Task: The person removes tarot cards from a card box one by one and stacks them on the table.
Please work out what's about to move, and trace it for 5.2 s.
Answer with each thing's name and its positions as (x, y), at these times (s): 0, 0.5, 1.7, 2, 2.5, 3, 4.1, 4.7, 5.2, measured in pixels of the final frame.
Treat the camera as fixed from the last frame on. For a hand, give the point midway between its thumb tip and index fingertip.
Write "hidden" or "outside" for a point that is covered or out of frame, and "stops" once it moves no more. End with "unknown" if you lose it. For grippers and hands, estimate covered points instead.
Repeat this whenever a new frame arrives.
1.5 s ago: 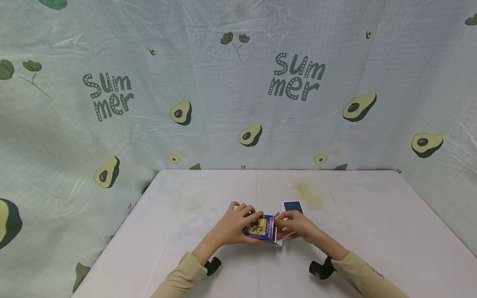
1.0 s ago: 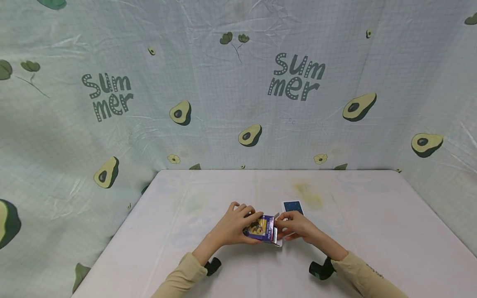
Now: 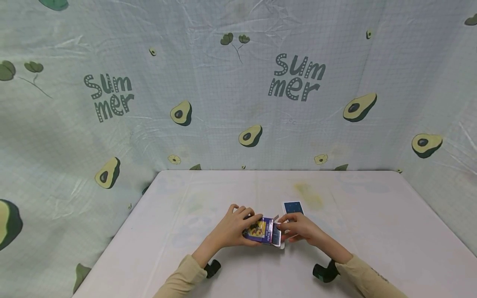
purple tarot card box: (259, 229) (258, 229) (255, 229) (254, 230) (255, 230) (253, 230) (249, 228) stops
blue-backed tarot card: (277, 236) (278, 235) (283, 236) (284, 237) (284, 238) (286, 237) (297, 223) (303, 214) (298, 214)
right hand: (273, 225) (279, 225) (290, 226) (292, 228) (293, 228) (296, 228) (310, 223) (313, 217) (305, 220)

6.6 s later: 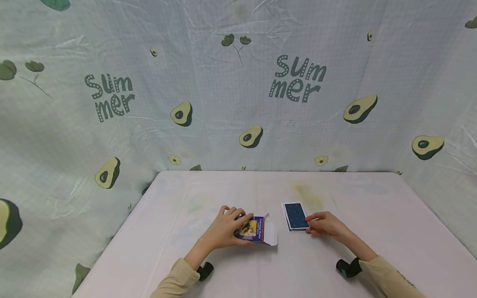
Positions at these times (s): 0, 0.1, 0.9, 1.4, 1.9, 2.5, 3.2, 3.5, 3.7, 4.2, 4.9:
purple tarot card box: (250, 228) (249, 229) (250, 227) (253, 226) (255, 227) (259, 228) (258, 228) (258, 228) (257, 229) (254, 229) (252, 229)
right hand: (303, 223) (303, 223) (301, 222) (285, 221) (277, 224) (272, 227) (270, 229) (271, 229) (272, 229) (277, 227) (285, 225)

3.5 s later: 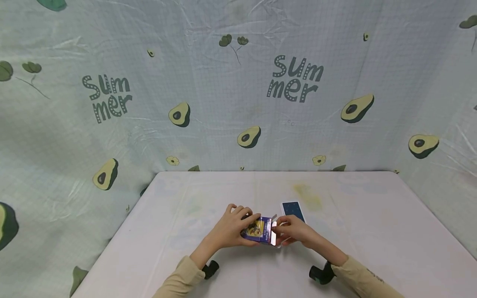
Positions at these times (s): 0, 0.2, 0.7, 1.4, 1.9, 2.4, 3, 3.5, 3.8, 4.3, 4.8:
purple tarot card box: (256, 228) (255, 229) (253, 229) (251, 229) (251, 229) stops
blue-backed tarot card: (274, 236) (273, 234) (276, 234) (279, 234) (281, 235) (282, 234) (284, 226) (289, 221) (293, 217) (299, 210) (298, 214)
left hand: (256, 230) (255, 230) (253, 230) (251, 230) (251, 230) (248, 229) stops
right hand: (269, 229) (271, 229) (276, 227) (284, 225) (288, 225) (293, 224) (298, 222) (302, 220) (306, 220) (308, 217) (305, 220)

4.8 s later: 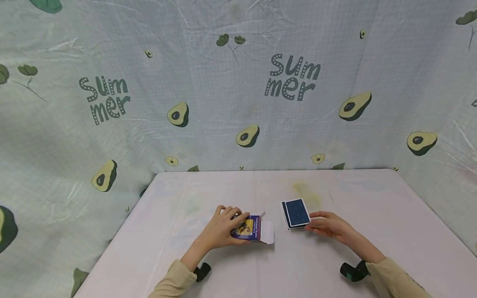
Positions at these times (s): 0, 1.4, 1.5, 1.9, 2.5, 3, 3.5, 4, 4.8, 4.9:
blue-backed tarot card: (297, 213) (295, 212) (295, 212) (294, 214) (288, 208) stops
right hand: (305, 219) (304, 223) (304, 223) (305, 223) (308, 222) (303, 225) (292, 225) (281, 226) (272, 225) (271, 225)

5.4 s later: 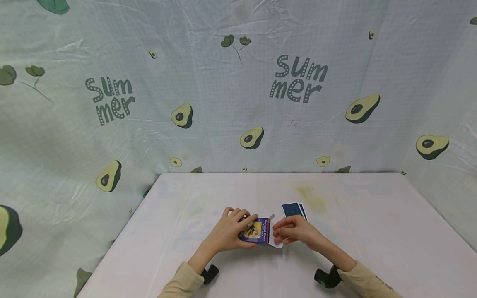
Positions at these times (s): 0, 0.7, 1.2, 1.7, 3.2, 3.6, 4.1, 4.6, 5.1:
blue-backed tarot card: hidden hidden hidden (272, 238) (280, 237) (283, 237) (286, 234) (292, 231) (298, 226)
right hand: (272, 229) (268, 228) (267, 229) (268, 230) (284, 228) (291, 229) (299, 228) (305, 228) (311, 224)

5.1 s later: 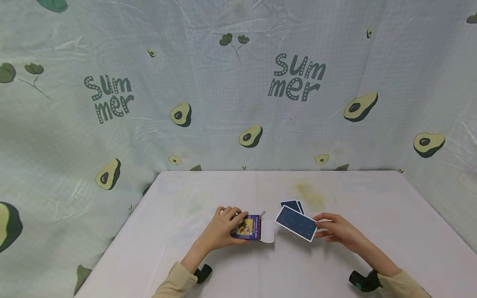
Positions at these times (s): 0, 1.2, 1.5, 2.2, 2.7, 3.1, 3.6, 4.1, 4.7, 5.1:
blue-backed tarot card: (297, 223) (307, 207) (304, 208) (300, 213) (298, 214) stops

